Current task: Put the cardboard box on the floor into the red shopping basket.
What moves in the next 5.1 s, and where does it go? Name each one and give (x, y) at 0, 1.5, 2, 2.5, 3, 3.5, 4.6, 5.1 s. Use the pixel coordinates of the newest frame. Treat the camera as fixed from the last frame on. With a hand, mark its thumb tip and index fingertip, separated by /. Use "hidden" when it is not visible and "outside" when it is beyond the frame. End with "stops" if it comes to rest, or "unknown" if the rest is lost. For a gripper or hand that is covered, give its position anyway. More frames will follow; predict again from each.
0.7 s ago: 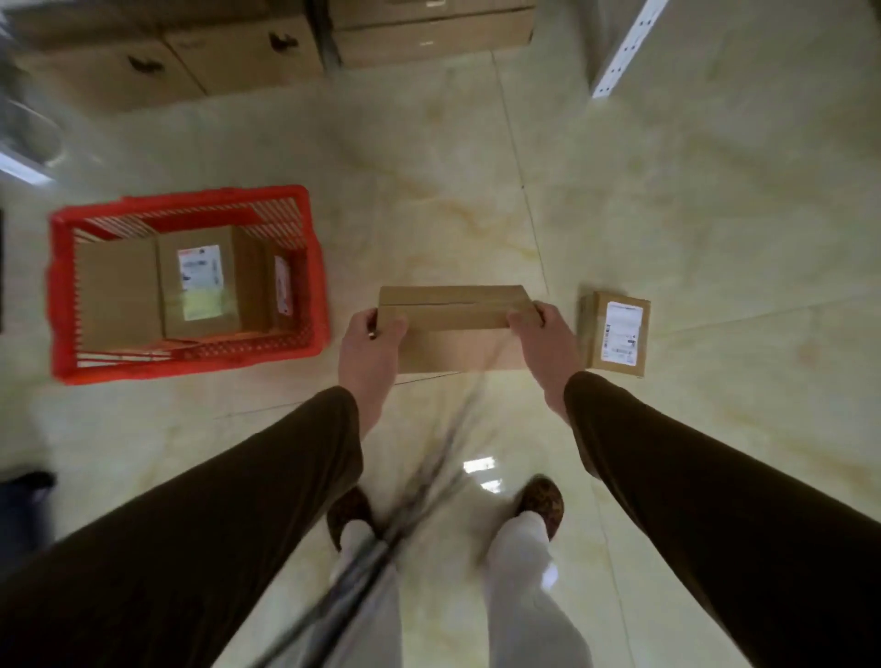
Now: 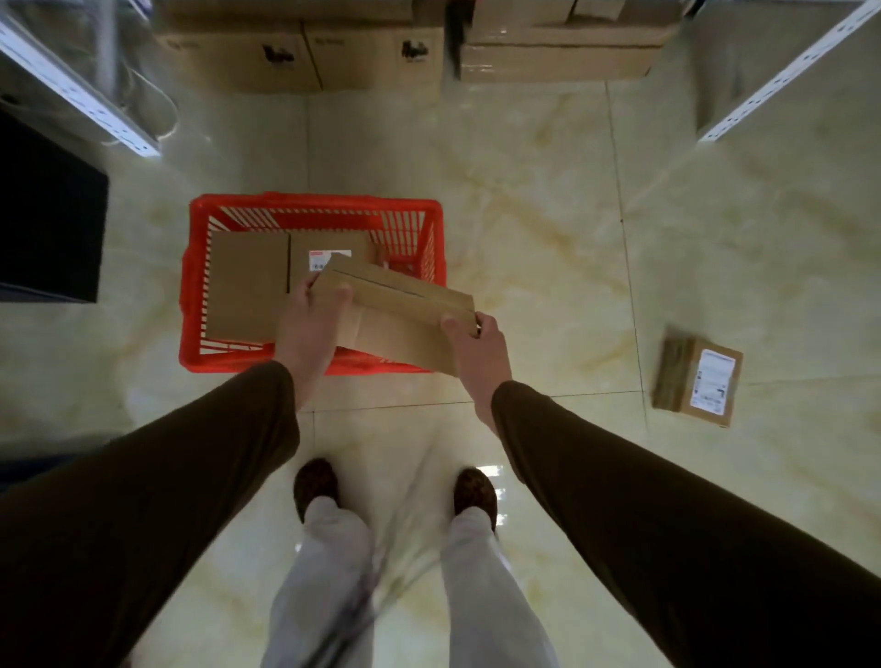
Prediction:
long plain cardboard box: (395, 314) (402, 288) (404, 286) stops
left hand: (347, 281)/(333, 270) (386, 248)/(398, 229) unknown
right hand: (448, 312)/(469, 311) (412, 324)/(415, 332) unknown

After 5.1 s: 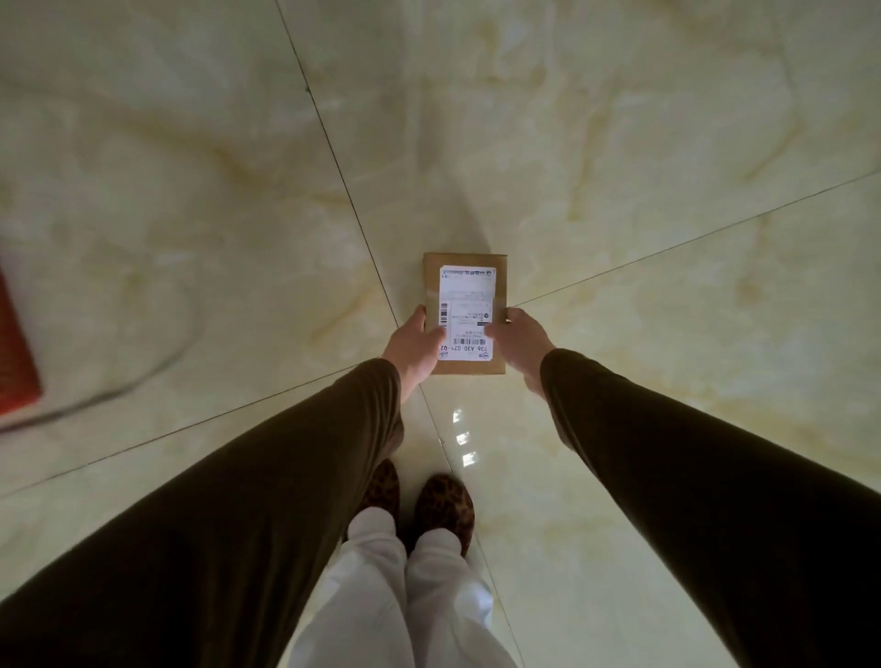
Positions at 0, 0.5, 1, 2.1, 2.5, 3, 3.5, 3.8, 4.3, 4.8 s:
small cardboard box with white shipping label: (465, 313) (347, 293) outside outside outside outside outside outside outside outside
left hand: (440, 329)/(437, 305) (293, 330)/(300, 294) outside outside outside outside outside outside outside outside
right hand: (493, 331)/(497, 319) (390, 300)/(401, 288) outside outside outside outside outside outside outside outside

